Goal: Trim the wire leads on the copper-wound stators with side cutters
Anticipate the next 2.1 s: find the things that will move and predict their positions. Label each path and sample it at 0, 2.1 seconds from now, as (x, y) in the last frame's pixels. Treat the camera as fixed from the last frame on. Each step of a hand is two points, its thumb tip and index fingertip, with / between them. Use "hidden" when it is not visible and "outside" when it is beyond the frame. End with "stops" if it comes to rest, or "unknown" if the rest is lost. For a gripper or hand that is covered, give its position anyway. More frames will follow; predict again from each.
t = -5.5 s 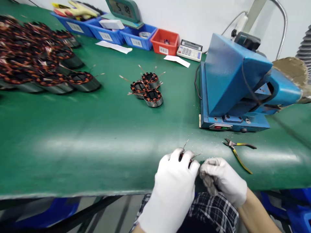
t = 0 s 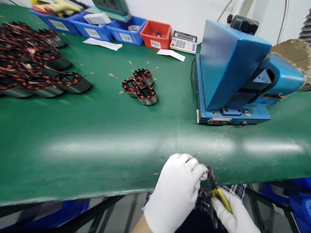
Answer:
copper-wound stator: (189, 170) (183, 167)
yellow-handled side cutters: (216, 192) (250, 181)
left hand: (190, 179)/(201, 179) (200, 198)/(198, 186)
right hand: (213, 197)/(212, 190) (237, 176)/(234, 163)

